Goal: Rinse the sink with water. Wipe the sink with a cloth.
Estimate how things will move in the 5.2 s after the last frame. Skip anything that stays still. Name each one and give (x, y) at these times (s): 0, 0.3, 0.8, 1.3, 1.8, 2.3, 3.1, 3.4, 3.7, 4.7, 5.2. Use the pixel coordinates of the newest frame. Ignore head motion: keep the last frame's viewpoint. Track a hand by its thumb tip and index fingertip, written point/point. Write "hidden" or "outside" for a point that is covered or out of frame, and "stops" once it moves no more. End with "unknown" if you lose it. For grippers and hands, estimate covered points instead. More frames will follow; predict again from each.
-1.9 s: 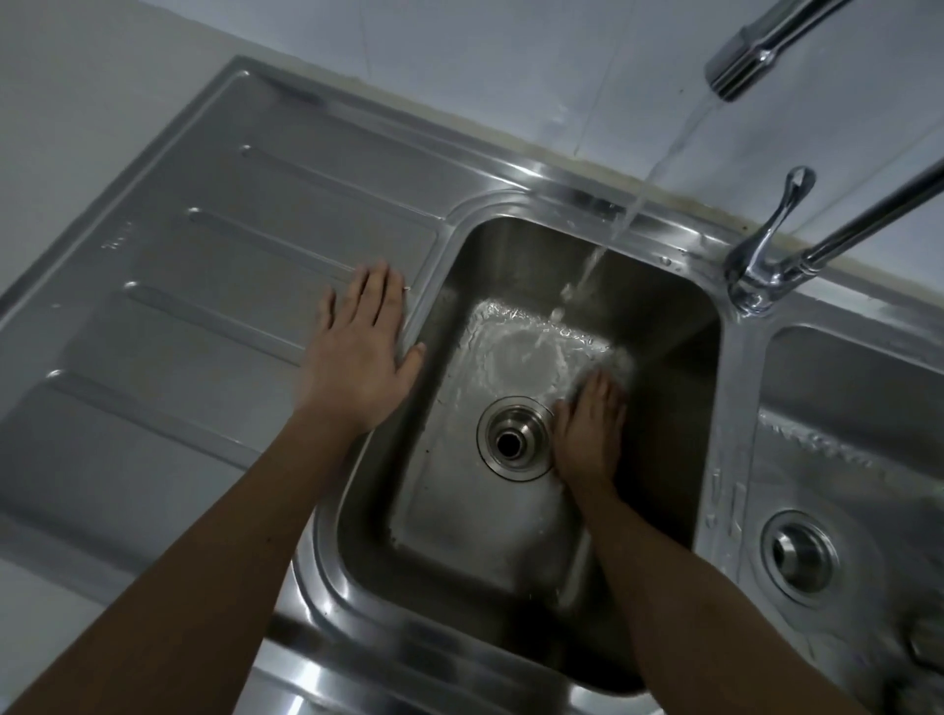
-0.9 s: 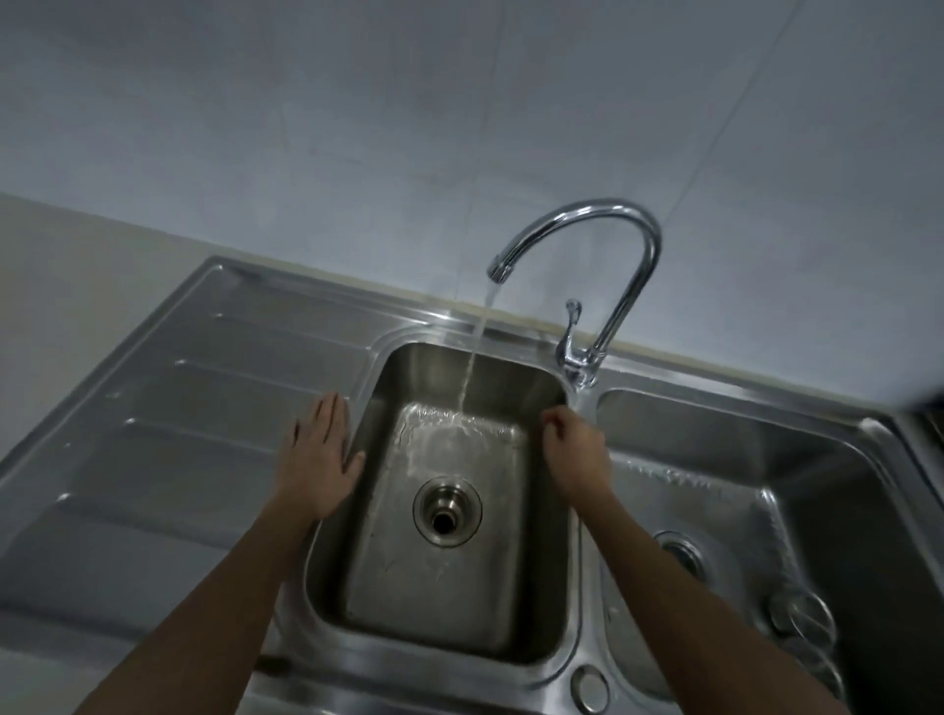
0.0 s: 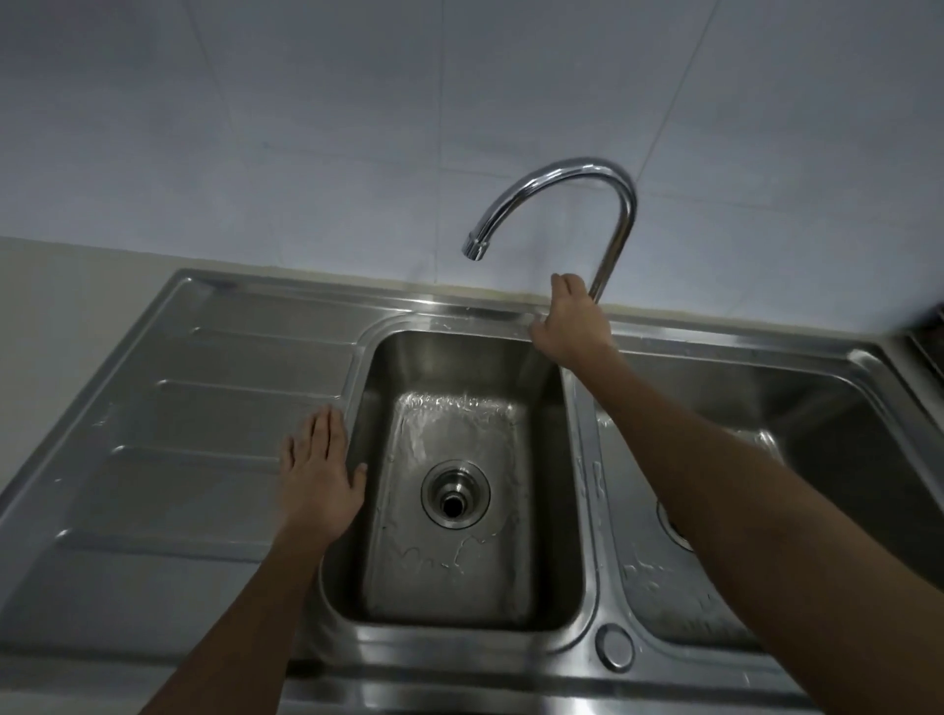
dark blue cloth with black trim: hidden outside outside outside outside (888, 503) (624, 594) (620, 604) (783, 620) (721, 614) (890, 640)
left hand: (362, 457)/(329, 411) (360, 466)/(325, 425) (676, 502)/(655, 482) outside outside outside (655, 678)/outside (613, 666)/(575, 609) (598, 656)/(579, 612) (646, 691)/(619, 611) (636, 685)/(608, 613)
right hand: (534, 322)/(557, 276) (558, 353)/(573, 310) (857, 506)/(849, 482) outside outside outside (736, 633)/(715, 597) (656, 668)/(662, 595) (845, 712)/(840, 628) outside/(768, 660) outside

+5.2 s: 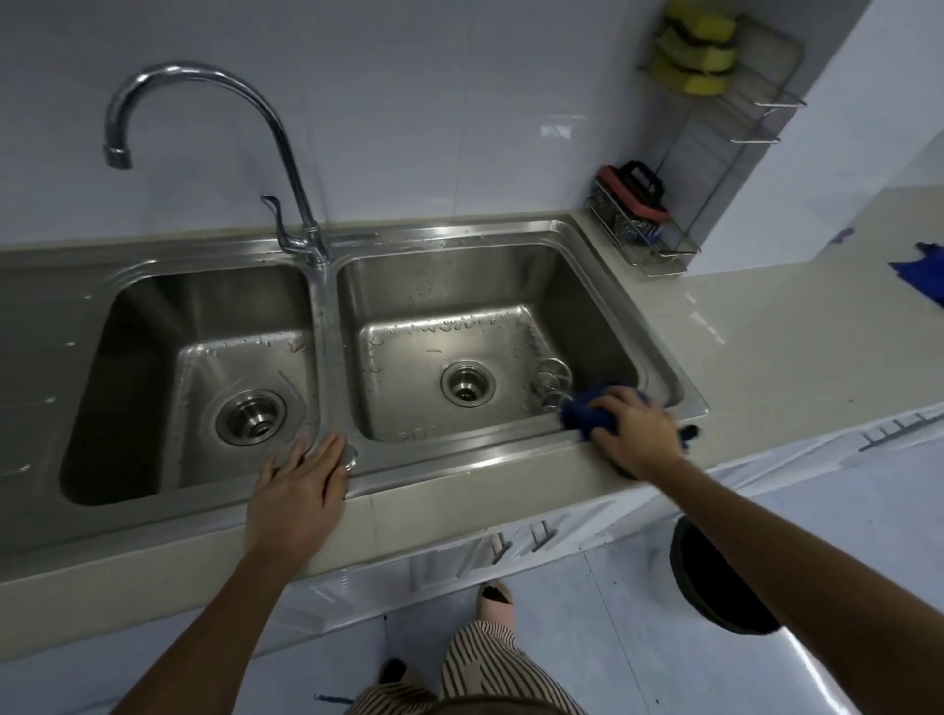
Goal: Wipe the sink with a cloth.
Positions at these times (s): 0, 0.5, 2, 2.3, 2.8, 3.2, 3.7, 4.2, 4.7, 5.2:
dark blue cloth with black trim: (614, 425) (442, 454) (598, 270) (570, 238) (412, 243) (463, 240) (464, 241) (405, 238) (531, 237) (393, 253)
left hand: (339, 468)/(338, 439) (339, 469)/(338, 439) (382, 372)/(332, 349) (386, 347)/(336, 344) (383, 346)/(335, 333) (373, 362)/(334, 327) (382, 365)/(333, 332) (378, 363)/(333, 325) (377, 364)/(332, 328) (328, 387)/(317, 375)
right hand: (595, 431)/(596, 404) (407, 476)/(413, 443) (570, 281)/(577, 247) (547, 249)/(552, 217) (397, 266)/(380, 230) (456, 264)/(440, 233) (453, 258)/(440, 234) (404, 252)/(383, 242) (518, 249)/(511, 225) (377, 255)/(370, 234)

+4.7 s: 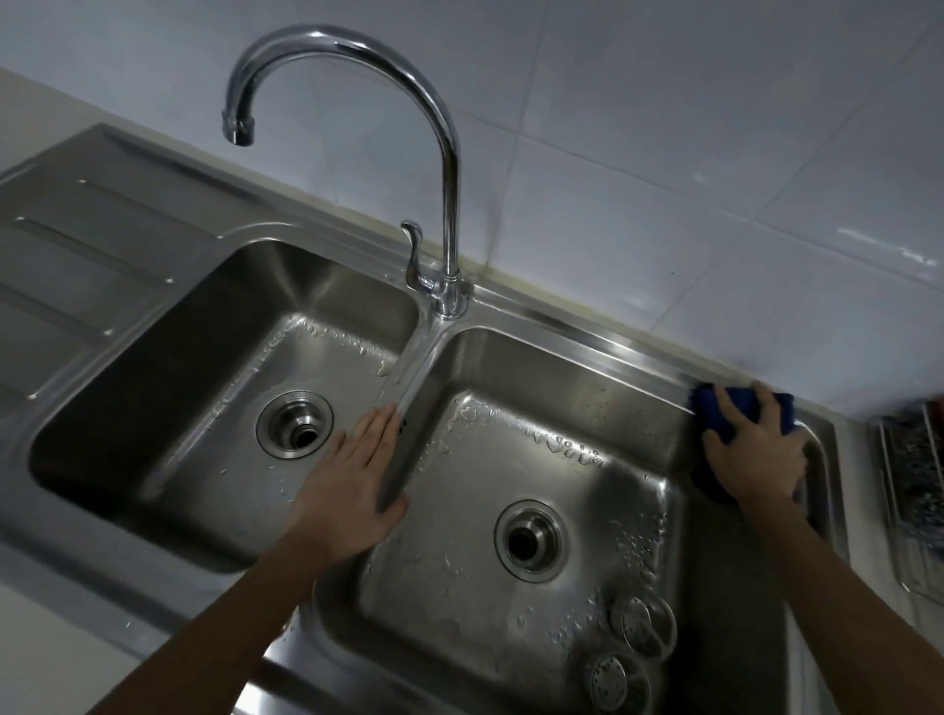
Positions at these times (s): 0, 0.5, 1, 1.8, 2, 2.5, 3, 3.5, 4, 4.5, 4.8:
dark blue cloth with black trim: (742, 429) (529, 350) (362, 477) (304, 542) (213, 615) (240, 668) (82, 583) (180, 639) outside (79, 318) outside
left hand: (409, 492)/(391, 412) (314, 509)/(328, 471) (32, 459)/(17, 413) (30, 468)/(37, 428) (38, 467)/(32, 421) outside outside outside outside outside outside
right hand: (709, 431)/(722, 392) (506, 345)/(518, 310) (325, 485)/(348, 436) (270, 554)/(285, 486) (158, 639)/(202, 556) outside/(218, 615) outside/(61, 542) (138, 683)/(152, 590) outside (30, 316)/(91, 281) outside

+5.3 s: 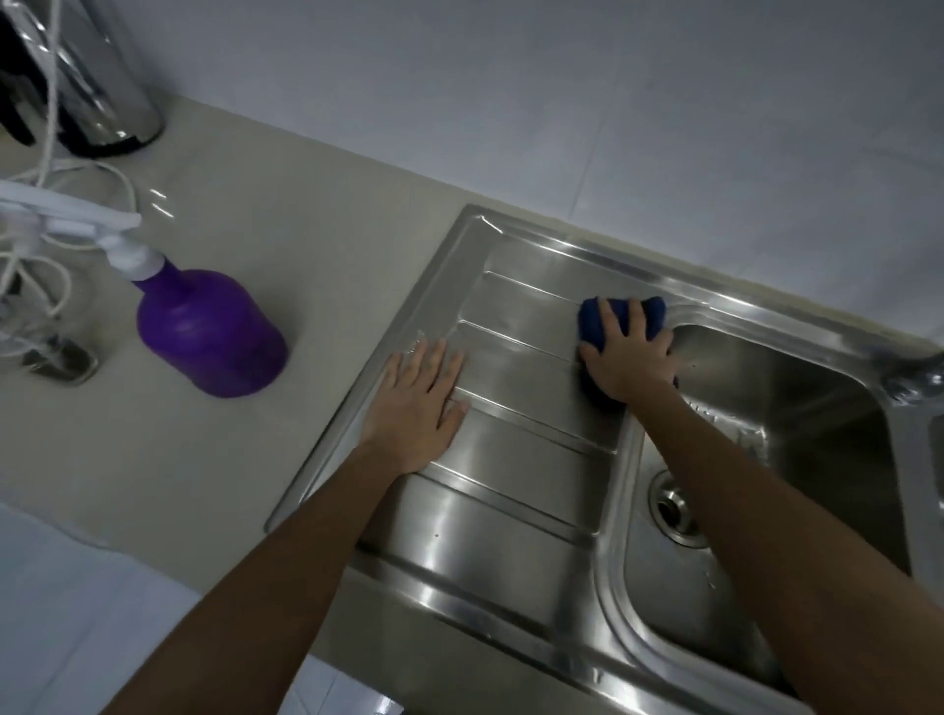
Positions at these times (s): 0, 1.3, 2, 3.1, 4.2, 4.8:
dark blue cloth with black trim: (622, 339) (544, 552) (652, 318) (657, 506) (664, 419) (748, 464)
left hand: (462, 400)/(455, 353) (366, 404)/(366, 365) (524, 351)/(501, 319) (522, 356)/(501, 319) (640, 347)/(612, 302) (641, 344)/(610, 301)
right hand: (585, 342)/(607, 298) (531, 622)/(503, 539) (623, 318)/(641, 280) (655, 499)/(636, 444) (637, 430)/(649, 396) (712, 456)/(749, 432)

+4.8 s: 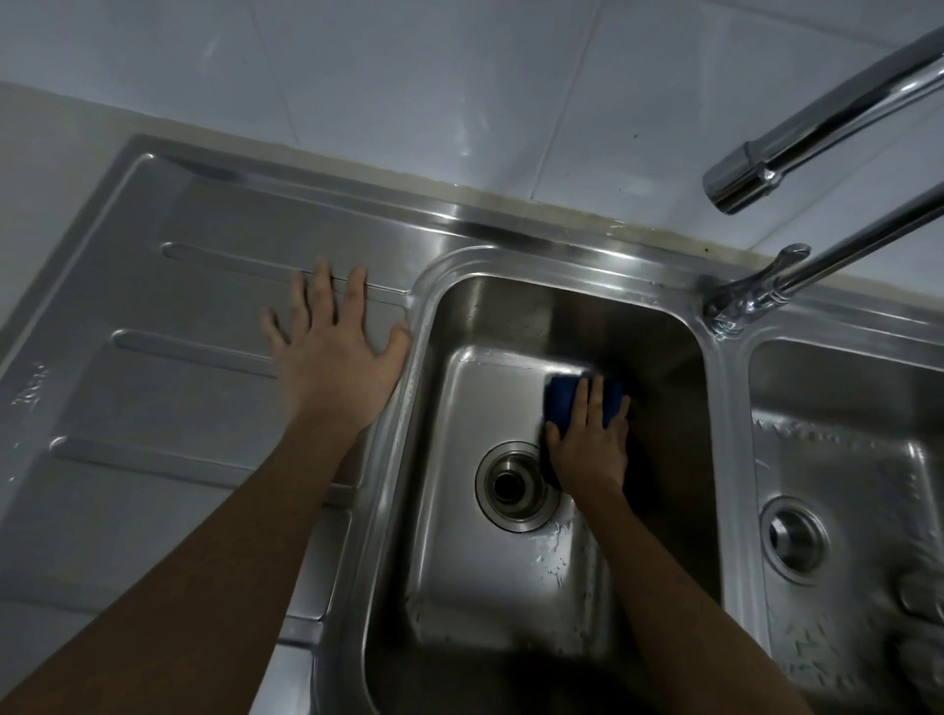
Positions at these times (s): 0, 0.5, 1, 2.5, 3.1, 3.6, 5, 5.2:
dark blue cloth with black trim: (584, 422) (580, 518) (492, 393) (524, 342) (471, 336) (432, 458) (469, 422) (508, 516)
right hand: (547, 420)/(586, 382) (531, 527)/(579, 486) (452, 399)/(488, 360) (500, 334)/(562, 344) (462, 358)/(491, 322) (420, 468)/(440, 427) (459, 441)/(457, 392) (490, 505)/(485, 478)

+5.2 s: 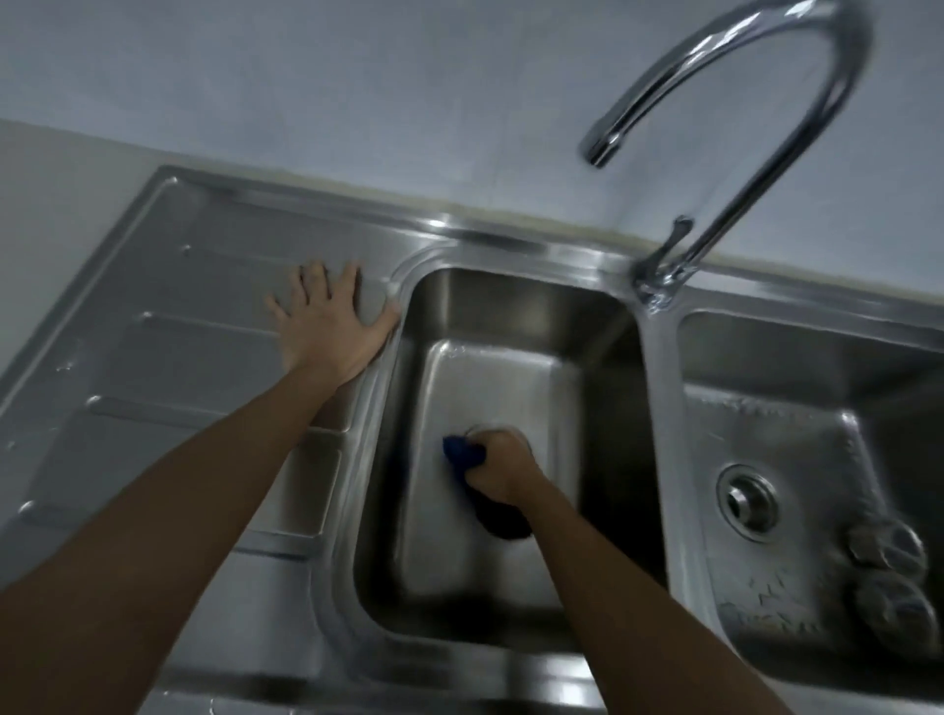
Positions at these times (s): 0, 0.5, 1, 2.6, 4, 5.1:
dark blue cloth with black trim: (484, 479) (769, 551) outside (834, 424) (680, 562) (826, 483)
left hand: (394, 301)/(349, 261) (528, 408)/(532, 364) (720, 438)/(716, 382) (716, 394)/(681, 326) (712, 384)/(680, 324) (702, 395)/(680, 327)
right hand: (467, 468)/(463, 449) (805, 560)/(747, 489) outside (813, 404)/(850, 411) (693, 597)/(658, 548) (795, 475)/(834, 472)

